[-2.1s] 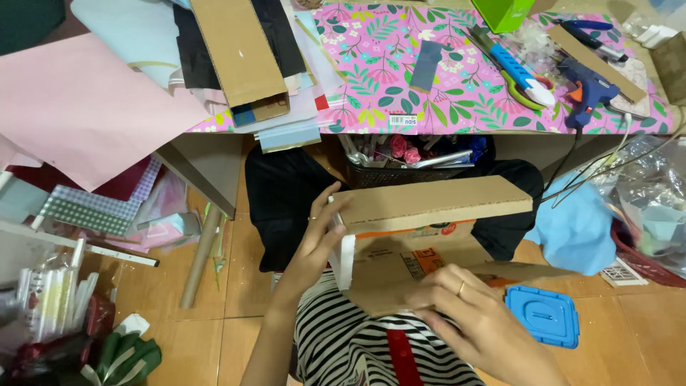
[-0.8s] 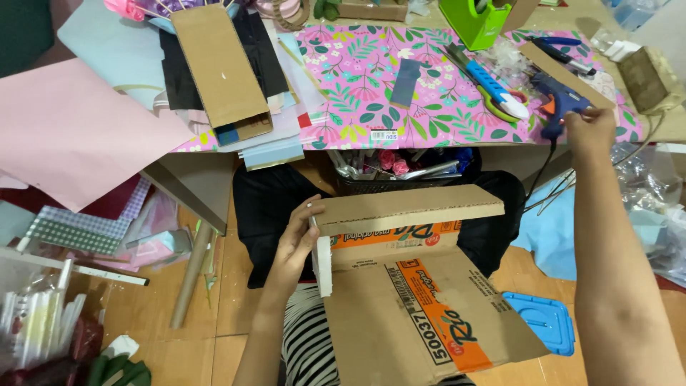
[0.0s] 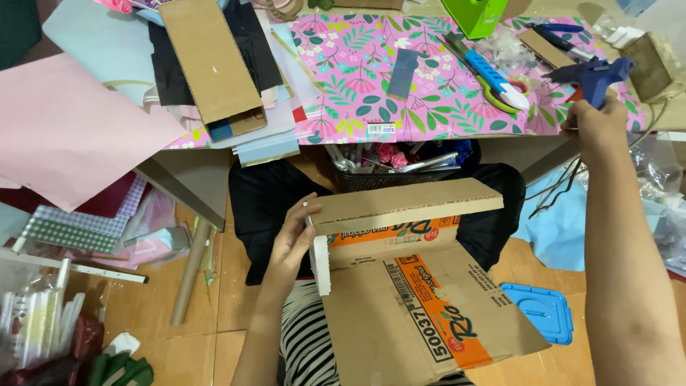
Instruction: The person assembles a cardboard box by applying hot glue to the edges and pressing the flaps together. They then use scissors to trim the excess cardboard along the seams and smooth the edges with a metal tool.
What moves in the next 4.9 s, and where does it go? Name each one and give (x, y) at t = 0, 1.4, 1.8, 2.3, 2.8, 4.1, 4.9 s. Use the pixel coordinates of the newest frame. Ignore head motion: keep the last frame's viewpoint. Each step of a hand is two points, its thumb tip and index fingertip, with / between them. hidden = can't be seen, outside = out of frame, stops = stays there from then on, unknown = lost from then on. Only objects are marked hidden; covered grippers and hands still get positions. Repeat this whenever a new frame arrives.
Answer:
cardboard box with white foam base: (416, 272) (408, 287) stops
blue hot glue gun: (593, 77) (364, 289) (364, 285) (371, 270) (374, 258) (373, 236) (396, 236)
right hand: (577, 108)/(581, 95) (401, 294)/(390, 292) (396, 292)/(391, 289) (402, 279)/(386, 274) (405, 269)/(389, 261) (402, 255)/(396, 250) (420, 253)/(417, 251)

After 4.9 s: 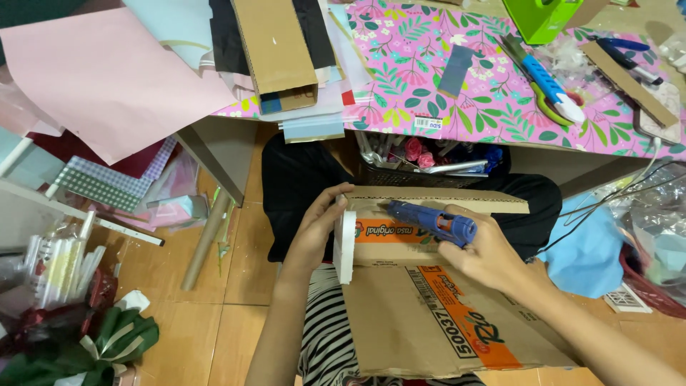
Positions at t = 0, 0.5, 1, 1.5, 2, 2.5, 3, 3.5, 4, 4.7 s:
cardboard box with white foam base: (437, 281) (437, 280) (438, 280) (437, 280) (432, 282) (427, 277) stops
blue hot glue gun: (439, 223) (471, 221) (491, 226) (508, 228) (537, 231) (547, 230) (576, 234) (590, 239) (597, 240) (645, 229)
left hand: (345, 199)/(354, 186) (342, 199)/(351, 186) (342, 202)/(349, 187) (340, 202)/(347, 188) (339, 201)/(346, 188) (335, 200)/(343, 186) stops
right hand: (452, 247)/(450, 244) (473, 254)/(475, 257) (487, 251)/(486, 259) (496, 252)/(497, 264) (519, 251)/(507, 250) (529, 257)/(521, 263) (543, 260)/(549, 276) (555, 267)/(560, 280) (560, 269)/(564, 280) (594, 257)/(590, 260)

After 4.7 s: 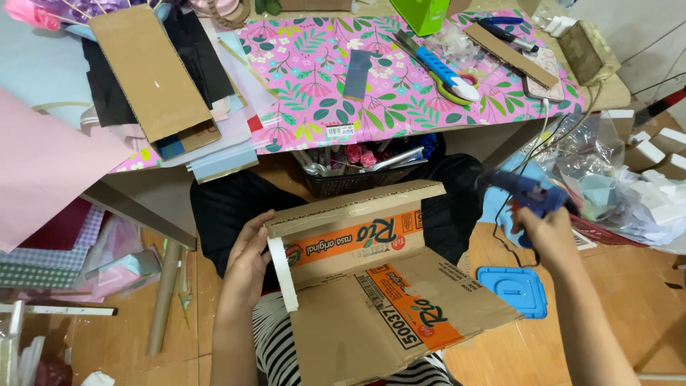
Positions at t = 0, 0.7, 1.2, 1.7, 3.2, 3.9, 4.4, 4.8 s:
cardboard box with white foam base: (372, 279) (382, 277) (376, 276) (367, 277) (360, 252) (362, 255) stops
blue hot glue gun: (531, 194) (510, 80) (496, 86) stops
left hand: (264, 230)/(272, 213) (267, 227)/(277, 214) (264, 227)/(275, 214) (264, 229)/(273, 216) (263, 262)/(279, 253) (284, 291)/(282, 261) (293, 290)/(284, 266) (295, 290)/(288, 273)
right hand: (519, 221)/(516, 224) (509, 87)/(503, 87) (495, 119)/(520, 91) (444, 355)/(423, 318) (382, 263)/(363, 234) (382, 265)/(367, 242) (385, 264)/(370, 245) (387, 267)/(377, 251)

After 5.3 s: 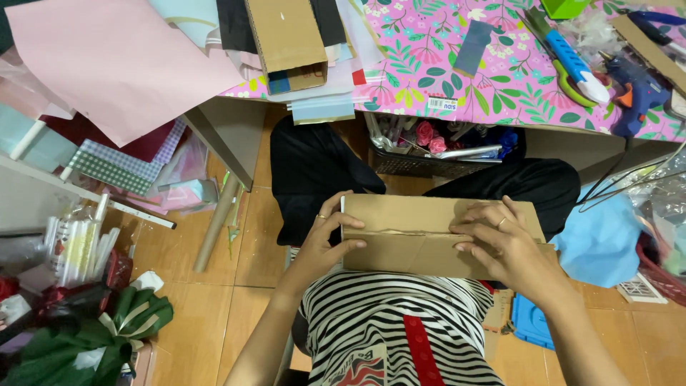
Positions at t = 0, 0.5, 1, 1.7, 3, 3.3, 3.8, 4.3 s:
cardboard box with white foam base: (442, 236) (458, 211) (416, 202) (462, 239) (451, 245) (470, 224) (491, 182) (391, 172)
left hand: (364, 242)/(362, 229) (410, 240)/(415, 222) (442, 266)/(432, 176) (436, 285)/(395, 182) (423, 291)/(390, 186) (390, 238)/(364, 161) (329, 182)/(377, 196) (341, 218)/(354, 192)
right hand: (461, 249)/(452, 232) (428, 264)/(435, 174) (436, 247)/(461, 159) (498, 293)/(535, 186) (486, 296)/(525, 210) (502, 274)/(542, 205) (481, 282)/(454, 271) (498, 231)/(529, 178)

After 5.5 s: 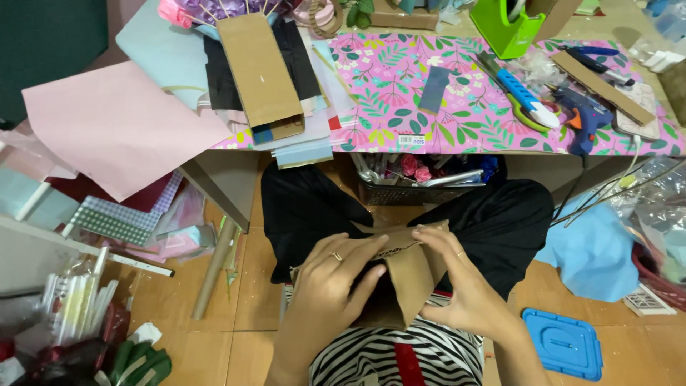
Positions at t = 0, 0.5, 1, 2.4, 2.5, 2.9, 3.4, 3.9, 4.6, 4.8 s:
cardboard box with white foam base: (381, 273) (378, 275) (378, 276) (375, 279) (375, 279) (370, 271) (367, 259) (418, 232) (435, 224) (434, 226)
left hand: (381, 267)/(385, 237) (374, 256)/(382, 249) (373, 253)/(379, 252) (361, 263)/(380, 249) (361, 263)/(380, 252) (352, 254)/(363, 243) (305, 248)/(303, 236) (289, 222)/(301, 192) (417, 270)/(410, 172) (424, 268)/(419, 188)
right hand: (422, 301)/(412, 235) (406, 304)/(404, 238) (404, 303)/(404, 237) (380, 316)/(386, 239) (381, 308)/(385, 245) (391, 297)/(402, 228) (453, 270)/(481, 194) (506, 248)/(508, 217) (482, 271)/(511, 207) (483, 275)/(513, 209)

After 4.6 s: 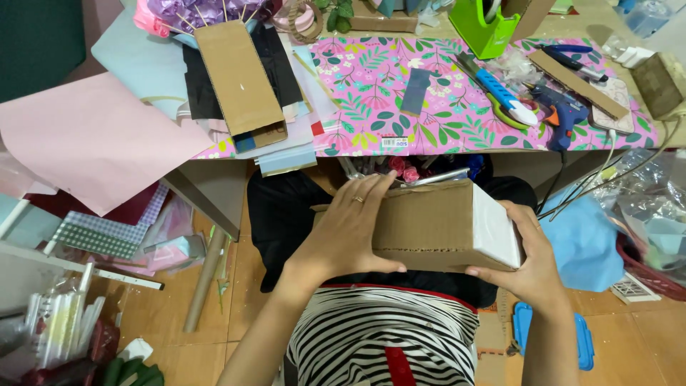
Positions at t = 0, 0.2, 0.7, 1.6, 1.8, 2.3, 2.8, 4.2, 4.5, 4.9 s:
cardboard box with white foam base: (420, 226) (420, 229) (417, 234) (414, 242) (413, 240) (419, 243) (421, 254) (472, 246) (473, 236) (472, 220)
left hand: (404, 273)/(392, 176) (411, 271)/(402, 191) (409, 277)/(394, 197) (430, 286)/(415, 203) (431, 285)/(415, 202) (459, 293)/(430, 197) (454, 312)/(429, 217) (426, 287)/(404, 205) (425, 283)/(402, 222) (418, 268)/(388, 211)
right hand: (469, 270)/(494, 206) (469, 275)/(496, 208) (466, 279)/(487, 209) (459, 285)/(479, 213) (459, 285)/(479, 212) (448, 278)/(466, 214) (447, 289)/(472, 218) (641, 240)/(594, 217) (622, 230)/(572, 206) (605, 237)/(542, 185)

